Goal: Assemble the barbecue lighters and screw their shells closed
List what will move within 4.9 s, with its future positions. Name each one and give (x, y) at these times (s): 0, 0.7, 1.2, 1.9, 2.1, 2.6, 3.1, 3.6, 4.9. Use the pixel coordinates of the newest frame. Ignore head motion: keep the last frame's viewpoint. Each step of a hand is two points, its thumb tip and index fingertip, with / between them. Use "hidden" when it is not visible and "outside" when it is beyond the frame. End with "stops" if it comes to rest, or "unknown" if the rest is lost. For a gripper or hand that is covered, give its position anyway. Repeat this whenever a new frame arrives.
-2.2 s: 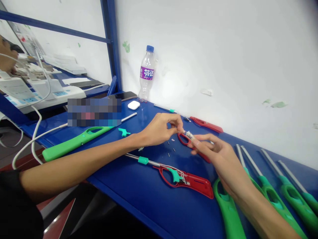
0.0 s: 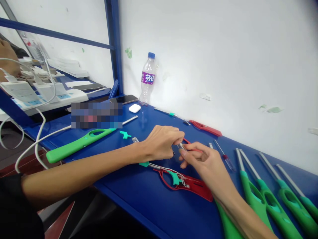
clear fuel tank with white valve: (182, 147) (186, 143) (190, 140) (213, 158) (214, 169) (206, 167) (202, 171) (190, 176) (192, 190)
red barbecue lighter body with metal nozzle: (177, 180) (177, 180) (177, 180) (177, 180) (177, 180) (177, 180) (177, 181) (177, 184) (171, 183)
right hand: (178, 148)/(182, 152) (184, 144)/(185, 144) (190, 143)/(186, 143) (195, 154)/(213, 172) (196, 161)/(212, 180) (197, 164)/(209, 179) (195, 166)/(210, 182) (183, 171)/(195, 185) (192, 186)/(191, 193)

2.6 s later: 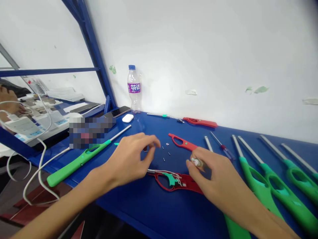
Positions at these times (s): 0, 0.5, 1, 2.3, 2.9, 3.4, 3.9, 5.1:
clear fuel tank with white valve: (198, 163) (195, 167) (186, 175) (190, 189) (188, 191) (188, 188) (187, 193) (187, 192)
red barbecue lighter body with metal nozzle: (173, 181) (173, 182) (174, 186) (168, 185) (169, 187) (169, 187) stops
left hand: (155, 147)/(160, 150) (149, 169)/(155, 176) (151, 173)/(155, 181) (155, 175)/(167, 176) (151, 175)/(168, 179) (151, 177)/(167, 181) (151, 177)/(167, 182) (156, 180)/(167, 178)
right hand: (189, 161)/(202, 174) (188, 163)/(202, 177) (180, 171)/(191, 183) (190, 185)/(188, 192) (189, 177)/(184, 190) (191, 176)/(183, 185) (186, 180)/(178, 188) (189, 170)/(185, 188)

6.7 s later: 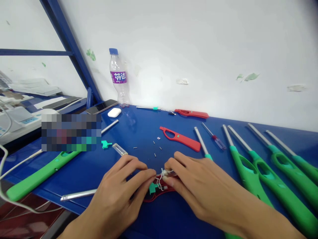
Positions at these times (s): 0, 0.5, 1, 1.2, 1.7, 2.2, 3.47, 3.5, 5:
clear fuel tank with white valve: (168, 173) (168, 172) (168, 173) (167, 175) (166, 178) (164, 179) (164, 176) (163, 176) (159, 181)
left hand: (147, 174)/(158, 175) (146, 175)/(157, 175) (147, 175)/(158, 175) (147, 176)/(158, 177) (146, 178)/(157, 180) (147, 180)/(158, 182) (145, 176)/(156, 179) stops
right hand: (166, 178)/(169, 180) (166, 178)/(169, 180) (165, 179)/(168, 182) (165, 180)/(168, 185) (170, 181)/(165, 182) (174, 182)/(165, 182) (181, 177)/(162, 173) (181, 177)/(162, 174) (177, 182)/(160, 176)

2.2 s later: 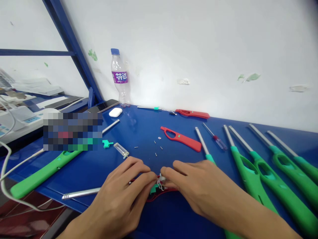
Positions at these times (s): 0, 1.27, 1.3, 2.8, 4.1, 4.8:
left hand: (148, 179)/(159, 182) (146, 175)/(157, 178) (146, 175)/(157, 178) (144, 175)/(156, 179) (143, 190)/(153, 179) (143, 190)/(151, 182)
right hand: (175, 181)/(165, 182) (182, 176)/(163, 173) (182, 177)/(163, 173) (178, 181)/(161, 176) (177, 177)/(167, 175) (173, 176)/(168, 176)

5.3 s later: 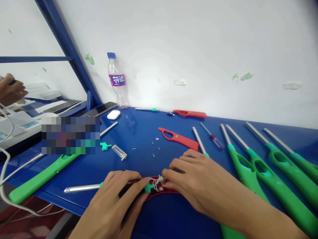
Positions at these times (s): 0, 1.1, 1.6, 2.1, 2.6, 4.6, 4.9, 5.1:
clear fuel tank with white valve: (162, 179) (166, 177) (176, 181) (176, 181) hidden hidden hidden hidden
red lighter shell cover half: (179, 139) (179, 139) (179, 143) (175, 139) (163, 180) (164, 185) stops
left hand: (140, 190)/(150, 179) (138, 184)/(160, 179) (139, 185)/(159, 178) (126, 170)/(139, 163) (128, 179)/(137, 164) unknown
right hand: (169, 182)/(168, 183) (169, 169)/(164, 166) (184, 149)/(175, 141) (195, 151)/(172, 135) (180, 179)/(160, 161) (170, 191)/(160, 175) (166, 187)/(155, 172) (161, 195)/(152, 175)

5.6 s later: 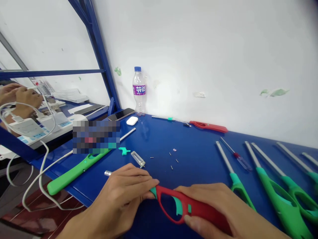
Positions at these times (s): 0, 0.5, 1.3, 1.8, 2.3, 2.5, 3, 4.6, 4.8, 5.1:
red barbecue lighter body with metal nozzle: (176, 204) (186, 182) (209, 152) (190, 167) (181, 191) (180, 189) (179, 193) hidden (180, 182) (178, 181)
red lighter shell cover half: (190, 208) (200, 190) (221, 159) (203, 173) (192, 198) (191, 194) hidden hidden hidden hidden
left hand: (147, 185)/(164, 186) (146, 168)/(162, 160) (157, 182)/(174, 189) (145, 172)/(165, 165) (165, 183)/(175, 177) (169, 190)/(175, 182) (164, 196)/(177, 195) unknown

